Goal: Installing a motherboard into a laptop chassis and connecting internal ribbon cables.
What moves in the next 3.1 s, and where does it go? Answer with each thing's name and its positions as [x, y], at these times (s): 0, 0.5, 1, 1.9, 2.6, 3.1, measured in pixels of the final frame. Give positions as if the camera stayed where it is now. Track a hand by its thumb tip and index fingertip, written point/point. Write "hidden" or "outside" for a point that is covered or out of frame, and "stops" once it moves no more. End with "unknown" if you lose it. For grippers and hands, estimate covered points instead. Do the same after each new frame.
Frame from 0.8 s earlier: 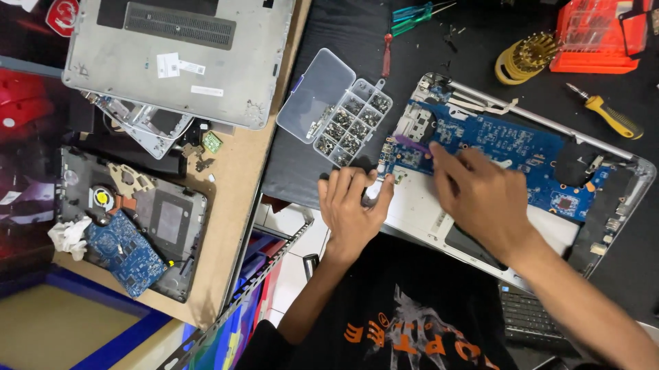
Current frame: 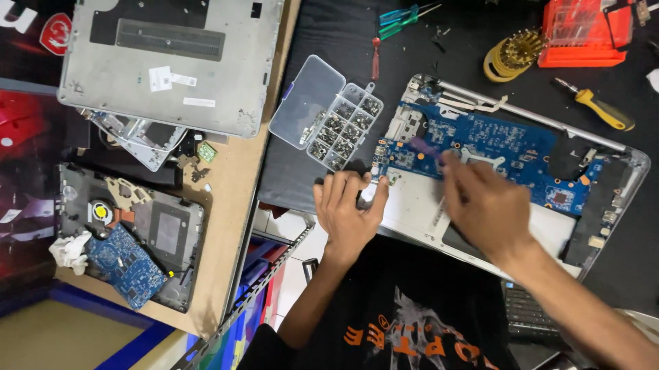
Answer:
purple cleaning brush: [431, 152] [436, 152] [444, 147] [432, 116] [425, 109] [454, 118]
right hand: [442, 174]/[440, 165] [449, 167]/[453, 172] [465, 168]/[462, 167] [451, 128]/[455, 138] [441, 125]/[442, 131] [470, 135]/[467, 124]

